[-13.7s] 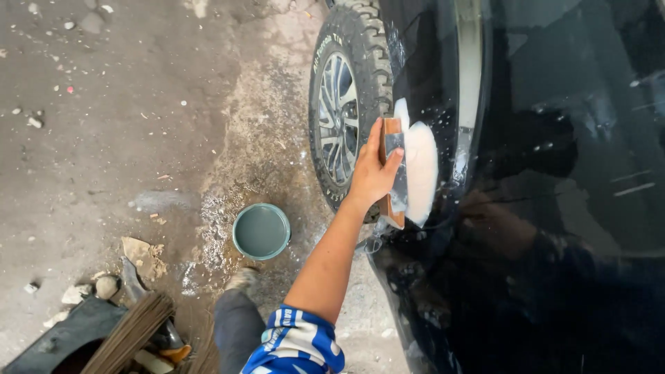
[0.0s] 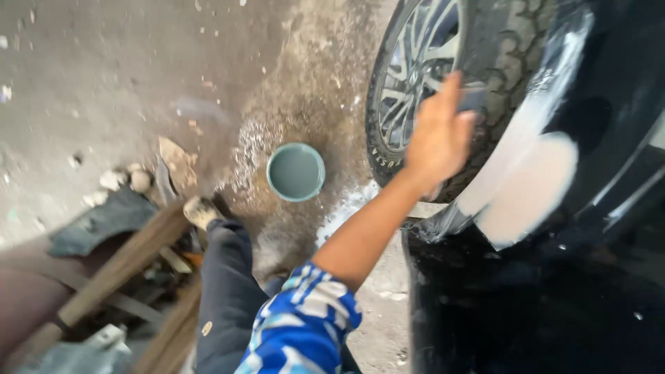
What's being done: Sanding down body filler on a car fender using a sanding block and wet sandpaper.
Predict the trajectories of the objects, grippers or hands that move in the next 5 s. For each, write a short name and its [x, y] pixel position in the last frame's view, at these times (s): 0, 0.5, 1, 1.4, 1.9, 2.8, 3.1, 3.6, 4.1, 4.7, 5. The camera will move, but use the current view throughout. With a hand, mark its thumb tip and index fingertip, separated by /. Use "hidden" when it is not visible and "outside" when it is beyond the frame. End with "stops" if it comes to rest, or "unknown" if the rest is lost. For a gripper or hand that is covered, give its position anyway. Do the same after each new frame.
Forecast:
wooden sanding block with sandpaper: [457, 130] [379, 89] [366, 60] [417, 101] [532, 92] [554, 177] [554, 205] [513, 175] [430, 146] [316, 157] [303, 160]
grey wet rag: hidden hidden hidden [644, 129] [612, 350] [564, 209] [585, 190] [564, 175] [477, 125] [348, 176] [330, 175]
left hand: [468, 115]/[451, 73] [387, 40]/[368, 3] [373, 19]/outside [429, 86]/[430, 81] [543, 81]/[536, 83] [535, 178]/[536, 189] [536, 207]/[543, 209] [536, 177]/[532, 184] [474, 129]/[493, 163] [362, 185]/[363, 196] [341, 186]/[342, 196]

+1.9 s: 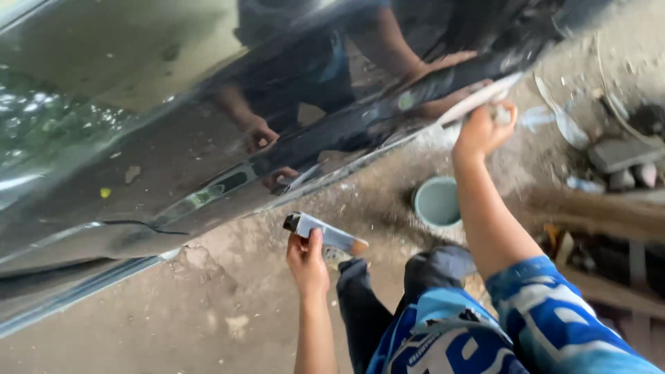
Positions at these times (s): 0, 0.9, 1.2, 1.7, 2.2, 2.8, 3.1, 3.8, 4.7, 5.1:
wooden sanding block with sandpaper: [325, 234] [418, 207] [438, 198] [450, 245] [446, 302] [473, 363] [481, 372] [455, 341] [443, 354] [445, 351]
grey wet rag: [501, 113] [421, 179] [411, 181] [422, 207] [412, 279] [477, 332] [480, 344] [442, 270] [457, 254] [482, 216]
left hand: [315, 232]/[313, 233] [414, 212]/[411, 200] [443, 206]/[428, 192] [437, 227]/[428, 216] [427, 285]/[426, 248] [480, 320]/[483, 312] [486, 332]/[487, 323] [439, 257]/[438, 259] [466, 248]/[462, 247] [478, 205]/[484, 196]
right hand: [485, 105]/[497, 104] [432, 234]/[447, 198] [424, 245]/[465, 213] [421, 255]/[466, 241] [430, 311]/[462, 300] [480, 364]/[495, 353] [490, 371]/[503, 360] [460, 341]/[465, 335] [447, 353]/[453, 347] [448, 350]/[457, 343]

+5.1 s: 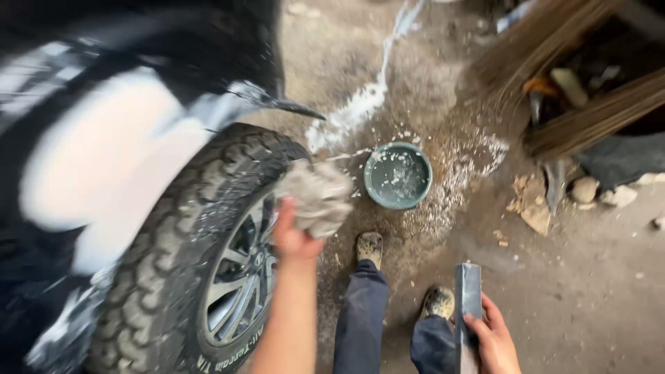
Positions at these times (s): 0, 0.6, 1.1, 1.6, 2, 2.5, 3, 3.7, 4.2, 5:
wooden sanding block with sandpaper: [469, 317] [478, 325] outside [243, 349] [231, 256] [245, 207] [217, 217] [206, 247] [230, 187] [217, 208]
grey wet rag: [315, 197] [103, 162] outside outside outside outside outside outside outside outside
left hand: [290, 201]/[298, 174] [128, 191]/[121, 180] [128, 107]/[128, 98] outside outside outside outside outside outside outside
right hand: [468, 317]/[475, 293] [479, 334]/[488, 305] [496, 363]/[491, 334] [250, 329]/[267, 284] [226, 235]/[255, 198] [242, 191]/[270, 164] [215, 195]/[252, 167] [204, 210]/[245, 175] [226, 152]/[257, 123] [219, 188]/[252, 156]

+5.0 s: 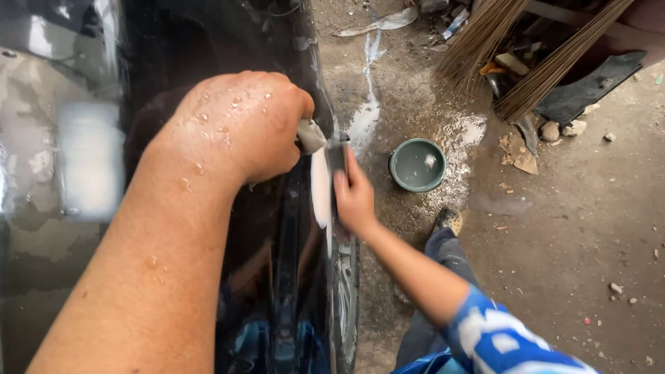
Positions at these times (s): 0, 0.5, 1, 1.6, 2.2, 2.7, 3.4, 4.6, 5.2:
wooden sanding block with sandpaper: [338, 187] [340, 157] [336, 193] [335, 255] [343, 167] [340, 179] [342, 228] [337, 249] [345, 204]
left hand: [274, 144]/[297, 126] [278, 150]/[300, 127] [277, 146]/[298, 125] [268, 138]/[296, 117] [282, 140]/[305, 121] [281, 140]/[298, 123] [283, 149]/[299, 113] [283, 141]/[300, 120] [281, 144]/[300, 122]
right hand: [338, 173]/[349, 148] [340, 143]/[350, 121] [335, 170]/[343, 146] [335, 238]/[348, 203] [340, 144]/[349, 122] [337, 156]/[342, 131] [340, 215]/[354, 183] [336, 225]/[348, 192] [340, 187]/[352, 157]

